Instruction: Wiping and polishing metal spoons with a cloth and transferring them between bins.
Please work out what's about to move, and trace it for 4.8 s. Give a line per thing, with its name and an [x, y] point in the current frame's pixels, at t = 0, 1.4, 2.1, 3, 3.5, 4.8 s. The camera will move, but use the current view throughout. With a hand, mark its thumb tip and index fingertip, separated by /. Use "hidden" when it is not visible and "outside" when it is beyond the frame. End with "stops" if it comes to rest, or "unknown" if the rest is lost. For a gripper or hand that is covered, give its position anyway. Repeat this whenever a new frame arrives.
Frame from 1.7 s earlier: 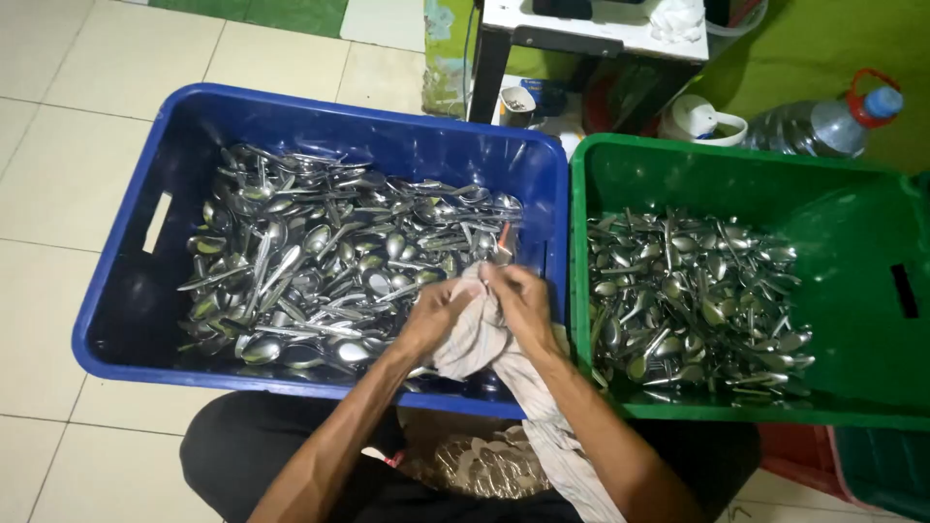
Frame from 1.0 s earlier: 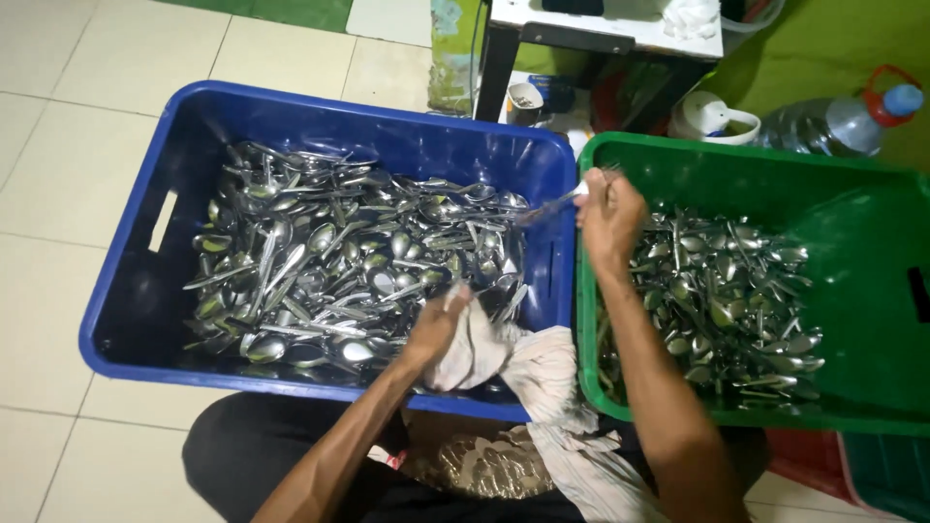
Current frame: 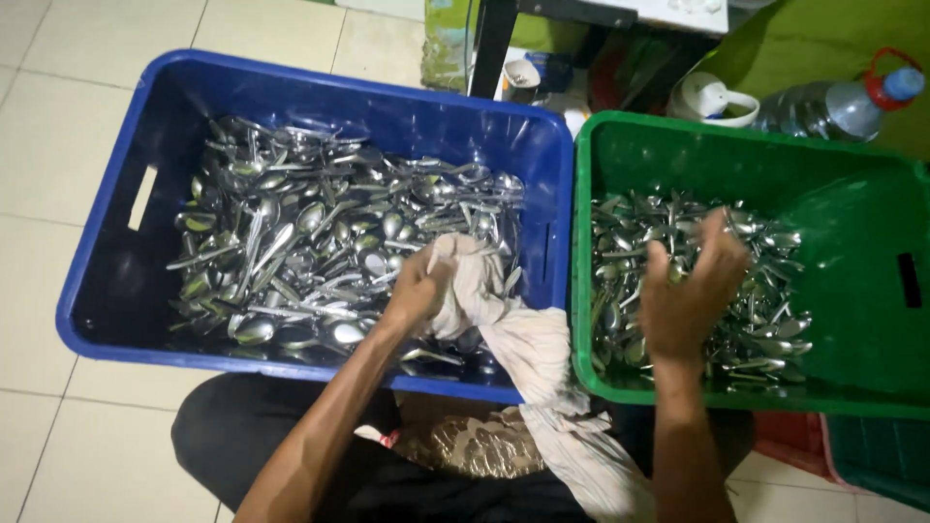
white striped cloth: [516, 341] [504, 346] [524, 365] [516, 350] [534, 369] [529, 368]
handful of metal spoons: hidden [308, 215] [438, 251] [455, 244] [448, 224] [449, 233]
left hand: [452, 266]/[468, 259] [305, 221]/[303, 219] [431, 250]/[441, 280] [444, 274]/[434, 266] [434, 260]/[436, 274] [439, 256]/[444, 274]
right hand: [663, 234]/[703, 209] [461, 223]/[480, 225] [451, 233]/[443, 212] [470, 229]/[473, 241] [437, 249]/[437, 238] [472, 213]/[467, 198]

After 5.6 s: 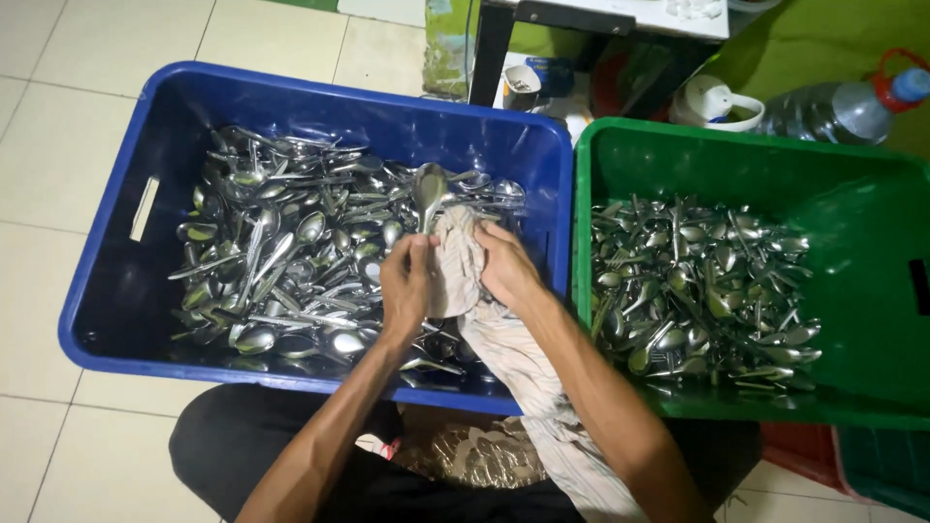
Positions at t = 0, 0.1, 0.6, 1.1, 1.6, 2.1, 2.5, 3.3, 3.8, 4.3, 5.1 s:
handful of metal spoons: [427, 200] [436, 201] [474, 205] [480, 195] [459, 204] [466, 204] [414, 268] [444, 249] [444, 259] [440, 246] [416, 270]
left hand: [423, 240]/[440, 245] [431, 243]/[441, 247] [466, 253]/[441, 233] [465, 269]/[472, 263] [466, 257]/[464, 246] [472, 276]/[440, 255] [403, 295]/[411, 279] [430, 268]/[433, 264] [435, 246]/[439, 259] [412, 249]/[429, 256] [416, 243]/[431, 236]
right hand: [469, 223]/[465, 217] [466, 220]/[464, 217] [465, 224]/[474, 223] [476, 218]/[492, 210] [455, 234]/[462, 235] [468, 231]/[464, 242] [443, 270]/[443, 270] [486, 208]/[488, 206] [485, 233]/[484, 209] [496, 217]/[489, 200] [424, 286]/[419, 276]

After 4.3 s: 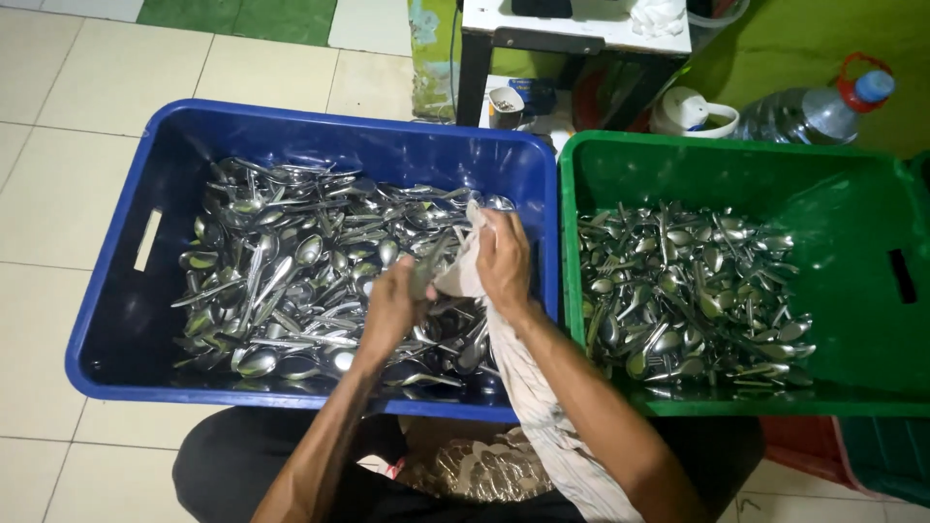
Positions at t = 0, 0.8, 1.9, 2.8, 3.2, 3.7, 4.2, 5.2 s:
white striped cloth: [511, 360] [489, 367] [490, 376] [488, 377] [489, 370] [498, 385] [486, 385] [500, 381]
handful of metal spoons: [433, 261] [410, 285] hidden hidden hidden hidden hidden [377, 265]
left hand: [406, 265]/[423, 272] [410, 260]/[424, 253] [417, 264]/[427, 241] [421, 252]/[423, 224] [426, 255]/[430, 224] [440, 255]/[413, 229] [402, 256]/[401, 214] [315, 223]/[372, 231]
right hand: [486, 231]/[478, 216] [419, 300]/[413, 291] [424, 267]/[425, 261] [434, 284]/[433, 264] [442, 274]/[429, 254] [438, 266]/[430, 267] [404, 266]/[384, 269] [421, 278]/[411, 257]

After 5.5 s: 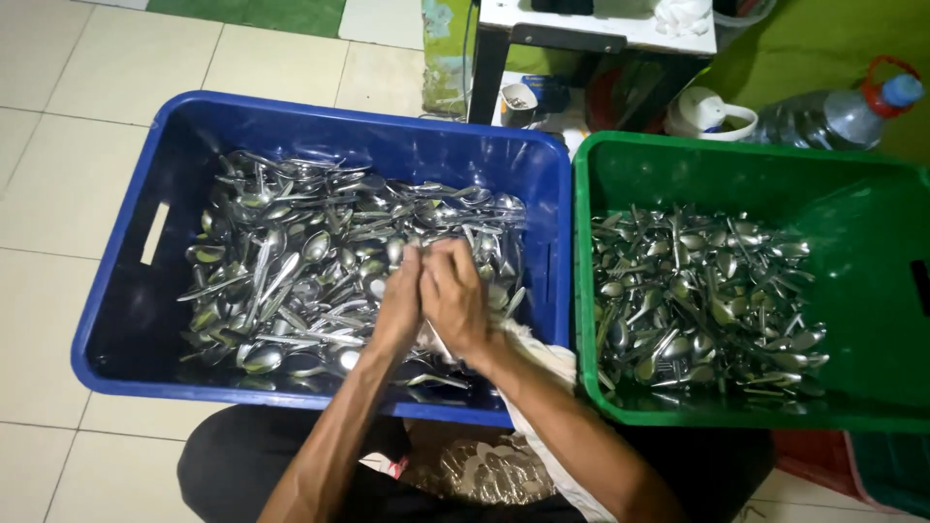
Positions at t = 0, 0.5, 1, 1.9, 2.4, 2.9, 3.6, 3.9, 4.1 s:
white striped cloth: [516, 378] [485, 377] [491, 385] [506, 381] [521, 372] [510, 363] [516, 379] [518, 390] [524, 392]
handful of metal spoons: [390, 268] [396, 277] [725, 252] hidden hidden hidden hidden hidden hidden
handful of metal spoons: hidden hidden hidden hidden hidden hidden [306, 215] [391, 271] [419, 256]
left hand: [423, 245]/[453, 255] [356, 232]/[393, 242] [618, 296]/[613, 234] [468, 288]/[465, 268] [413, 300]/[405, 287] [300, 234]/[297, 230] [307, 226]/[306, 208] [372, 291]/[369, 281] [408, 287]/[412, 282]
right hand: [424, 265]/[422, 267] [422, 295]/[413, 305] [431, 326]/[414, 302] [495, 298]/[490, 273] [495, 270]/[502, 270] [477, 270]/[483, 265] [471, 273]/[482, 287] [476, 276]/[476, 250] [476, 262]/[471, 226]

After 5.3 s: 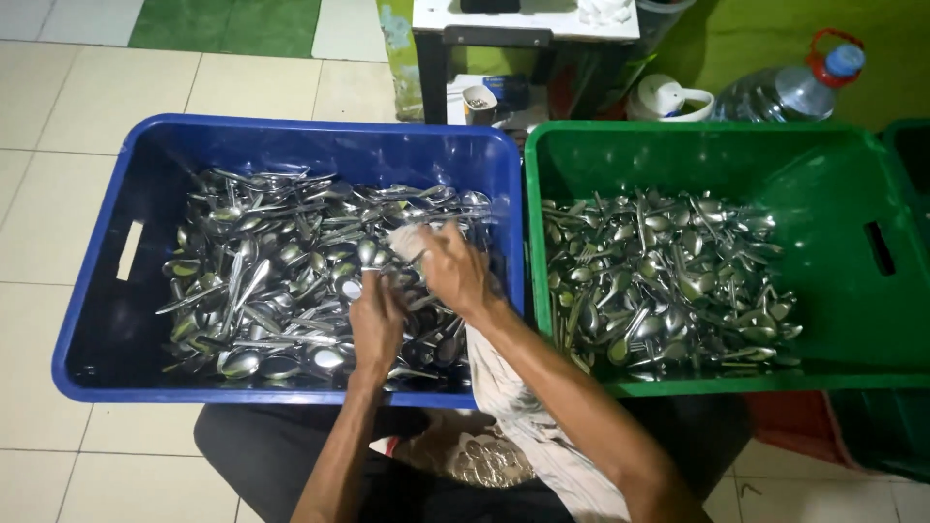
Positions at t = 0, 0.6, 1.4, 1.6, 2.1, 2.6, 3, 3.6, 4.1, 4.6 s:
white striped cloth: [497, 381] [494, 381] [474, 359] [480, 364] [481, 370] [486, 358] [486, 363] [479, 368] [488, 366] [495, 390]
handful of metal spoons: [403, 273] [410, 257] [370, 275] [381, 280] [367, 284] [455, 178] [441, 192] [367, 239] [396, 247] [414, 273]
left hand: [392, 281]/[397, 275] [373, 286]/[391, 296] [365, 272]/[360, 293] [376, 273]/[370, 289] [354, 274]/[339, 295] [453, 317]/[454, 314] [460, 304]/[448, 338] [380, 245]/[408, 240] [385, 270]/[399, 274] [405, 284]/[421, 299]
right hand: [427, 248]/[417, 228] [418, 267]/[399, 246] [425, 268]/[414, 271] [401, 276]/[396, 284] [394, 303]/[403, 317] [454, 212]/[447, 219] [452, 223]/[434, 229] [405, 273]/[403, 289] [442, 246]/[447, 217] [418, 251]/[424, 250]

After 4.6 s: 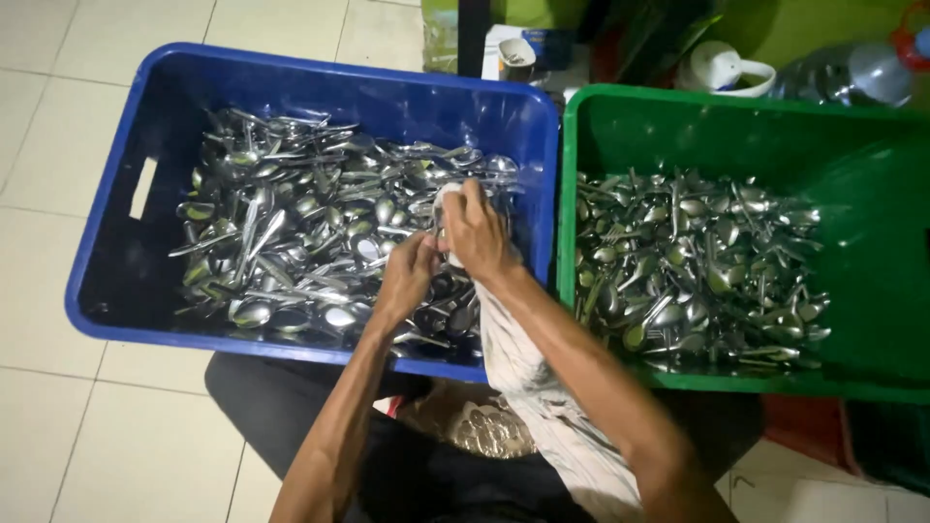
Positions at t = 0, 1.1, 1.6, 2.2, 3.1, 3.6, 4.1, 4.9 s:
white striped cloth: [511, 356] [511, 341] [515, 328] [509, 340] [506, 324] [493, 332] [494, 335] [500, 329]
handful of metal spoons: [439, 230] [437, 217] [452, 210] [443, 216] [463, 200] [418, 208] [418, 217] [337, 183]
left hand: [429, 240]/[445, 257] [428, 235]/[444, 246] [434, 233]/[438, 233] [441, 241]/[448, 251] [446, 239]/[439, 271] [404, 183]/[422, 197] [405, 186]/[417, 206] [347, 195]/[371, 194]
right hand: [444, 206]/[450, 206] [451, 192]/[440, 177] [485, 184]/[477, 186] [459, 190]/[452, 169] [444, 199]/[457, 205] [422, 232]/[432, 236] [427, 240]/[433, 254] [458, 224]/[465, 213]

